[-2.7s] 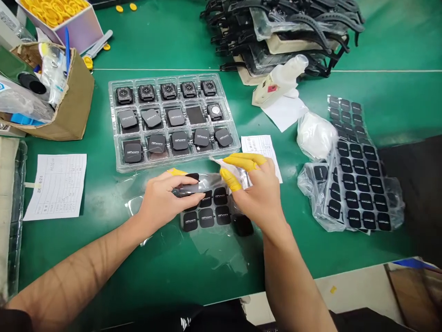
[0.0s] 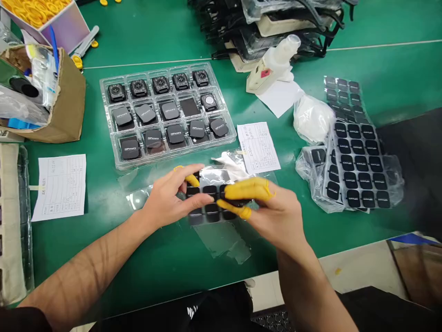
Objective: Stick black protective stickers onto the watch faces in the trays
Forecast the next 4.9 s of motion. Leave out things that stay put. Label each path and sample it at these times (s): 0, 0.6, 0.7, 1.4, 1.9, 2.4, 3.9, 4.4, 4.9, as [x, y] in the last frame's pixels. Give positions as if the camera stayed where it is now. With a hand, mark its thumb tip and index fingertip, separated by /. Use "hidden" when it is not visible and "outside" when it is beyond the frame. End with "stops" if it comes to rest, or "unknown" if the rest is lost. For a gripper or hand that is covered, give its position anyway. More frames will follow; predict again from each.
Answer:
black square smartwatch body: [231, 196] [197, 180] [197, 180] [200, 187] [201, 193] [194, 180] [202, 193] [206, 205] [208, 213]
small clear sheet of black stickers: [207, 203] [199, 201] [200, 201] [218, 190] [217, 193] [208, 188] [210, 194] [212, 183] [213, 182]
small white wiping cloth: [235, 166] [235, 166] [235, 166] [235, 166] [235, 166] [245, 161] [241, 158] stops
left hand: [211, 200]/[203, 168] [203, 190]/[197, 169] [202, 189]/[198, 168] [204, 200]/[202, 176] [208, 209]/[208, 183] [203, 192]/[197, 170] [211, 201]/[209, 184] [211, 221]/[213, 193] [215, 233]/[216, 203]
right hand: [221, 203]/[224, 202] [194, 173]/[200, 170] [194, 175]/[201, 171] [219, 167]/[219, 168] [212, 172]/[214, 168] [253, 155]/[254, 156] [207, 172]/[204, 172] [226, 161]/[213, 160] [230, 154]/[220, 155]

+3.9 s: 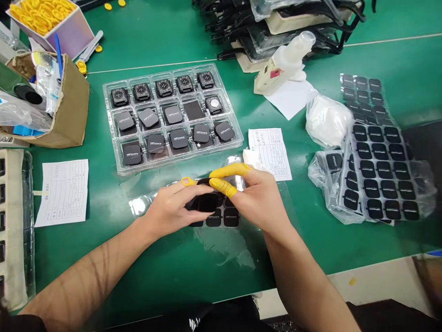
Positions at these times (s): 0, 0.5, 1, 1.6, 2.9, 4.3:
black square smartwatch body: [206, 201] [210, 215] [212, 223] [209, 210] [203, 196] [193, 110]
small clear sheet of black stickers: [214, 203] [216, 191] [218, 191] [211, 193] [213, 182] [211, 191]
black protective sticker with logo: hidden [215, 172] [219, 169] hidden [203, 194] [193, 109]
black protective sticker with logo: hidden hidden hidden hidden [230, 170] [229, 184]
left hand: [215, 211]/[214, 193] [215, 232]/[217, 202] [219, 246]/[221, 213] [217, 232]/[216, 200] [204, 205]/[206, 182] [196, 189]/[207, 186]
right hand: [211, 179]/[208, 179] [232, 169]/[217, 167] [237, 162]/[226, 163] [222, 154]/[214, 154] [201, 190]/[210, 186] [201, 100]/[206, 98]

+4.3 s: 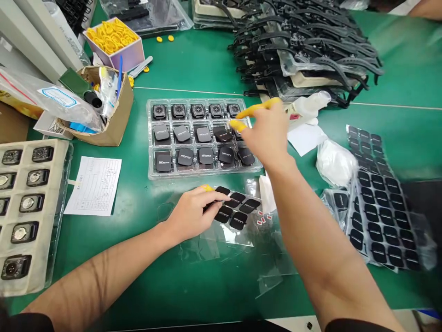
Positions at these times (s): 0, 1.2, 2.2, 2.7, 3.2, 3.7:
black square smartwatch body: [240, 134] [227, 202] [226, 203] [233, 211] [236, 222] [231, 211]
small clear sheet of black stickers: [233, 207] [230, 196] [222, 192] [237, 203] [250, 209] [239, 200]
small white wiping cloth: [267, 194] [267, 194] [221, 190] [269, 191] stops
black protective sticker with logo: [253, 203] [251, 190] [257, 195] [260, 198] [272, 199] [258, 194]
black protective sticker with logo: [238, 196] [232, 186] [229, 183] [240, 195] [248, 199] [240, 192]
left hand: [220, 202]/[230, 201] [227, 214]/[226, 193] [223, 215]/[225, 197] [230, 220]/[235, 203] [234, 238]/[239, 211] [227, 223]/[232, 202]
right hand: [231, 124]/[235, 124] [281, 223]/[277, 224] [239, 195]/[237, 196] [249, 201]/[254, 183] [275, 189]/[266, 204] [260, 189]/[261, 185]

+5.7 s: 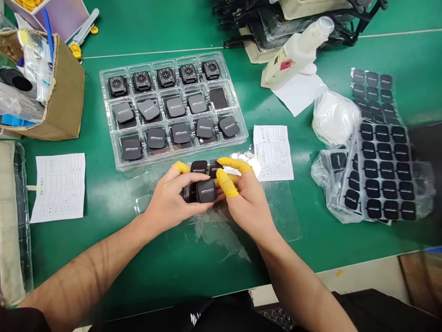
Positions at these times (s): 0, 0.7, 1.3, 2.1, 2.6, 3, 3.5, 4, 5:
black square smartwatch body: [206, 191] [207, 191] [206, 193] [205, 193] [205, 192] [205, 192] [206, 192] [205, 193] [218, 95]
black protective sticker with logo: [206, 190] [208, 190] [207, 192] [206, 192] [206, 191] [206, 191] [206, 191] [205, 192] [218, 94]
left hand: [207, 201]/[208, 179] [203, 198]/[206, 178] [205, 199]/[207, 179] [205, 200]/[208, 179] [206, 199]/[207, 179] [206, 199]/[207, 179] [204, 201]/[207, 180] [204, 201]/[208, 181] [192, 185]/[210, 186]
right hand: [216, 175]/[215, 167] [212, 192]/[220, 186] [207, 192]/[215, 186] [206, 193]/[215, 187] [206, 191]/[215, 187] [208, 190]/[214, 186] [202, 201]/[217, 167] [205, 181]/[213, 164] [204, 77]/[209, 68]

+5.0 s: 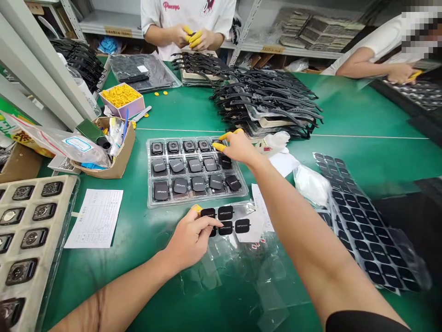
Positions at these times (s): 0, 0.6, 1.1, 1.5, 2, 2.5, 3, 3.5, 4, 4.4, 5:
black square smartwatch body: [219, 145] [223, 229] [218, 229] [216, 226] [219, 230] [216, 234] [224, 241] [217, 235] [217, 228] [214, 224] [216, 228]
small clear sheet of black stickers: [224, 221] [212, 214] [211, 213] [214, 212] [227, 220] [215, 219] [229, 229] [237, 233] [235, 228] [230, 223] [212, 216]
small white wiping cloth: [251, 224] [251, 224] [251, 224] [251, 224] [255, 224] [217, 236] [253, 213] stops
black protective sticker with logo: [225, 213] [223, 206] [226, 208] [227, 206] [231, 212] [226, 213] [236, 223] [244, 223] [251, 217] [283, 216] [222, 228]
left hand: [210, 226]/[225, 228] [225, 247]/[221, 219] [212, 237]/[217, 216] [218, 235]/[217, 214] [226, 245]/[222, 221] [217, 243]/[220, 222] [222, 247]/[229, 230] [224, 245]/[219, 222] [223, 240]/[220, 219] [218, 233]/[216, 213] [220, 237]/[218, 213]
right hand: [217, 147]/[220, 142] [221, 235]/[226, 218] [218, 232]/[223, 228] [241, 235]/[247, 236] [269, 225]/[270, 229] [218, 228]/[217, 228] [236, 220]/[234, 216] [242, 221]/[243, 221] [249, 221]/[252, 228] [278, 217]/[277, 215] [223, 226]/[225, 223]

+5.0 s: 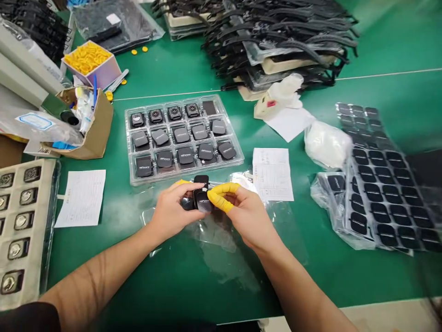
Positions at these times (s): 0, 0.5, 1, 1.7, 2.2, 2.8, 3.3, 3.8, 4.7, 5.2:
black square smartwatch body: [202, 201] [203, 202] [203, 202] [203, 201] [204, 203] [218, 96] [211, 100] stops
black square smartwatch body: [192, 111] [192, 111] [192, 111] [192, 111] [192, 111] [192, 111] [190, 107] [202, 195] [204, 201] [195, 193]
small clear sheet of black stickers: [199, 189] [200, 190] [201, 190] [201, 189] [200, 193] [212, 202] [214, 200] [194, 189] [195, 191] [211, 192]
black protective sticker with logo: [204, 200] [203, 201] [203, 201] [203, 200] [204, 202] [219, 97] [218, 96] stops
left hand: [207, 210]/[205, 186] [208, 211]/[208, 188] [209, 211]/[207, 188] [208, 211]/[206, 189] [205, 212]/[207, 192] [194, 196]/[209, 197] [197, 195]/[206, 191] [202, 206]/[199, 183] [202, 205]/[203, 188] [203, 199]/[196, 180]

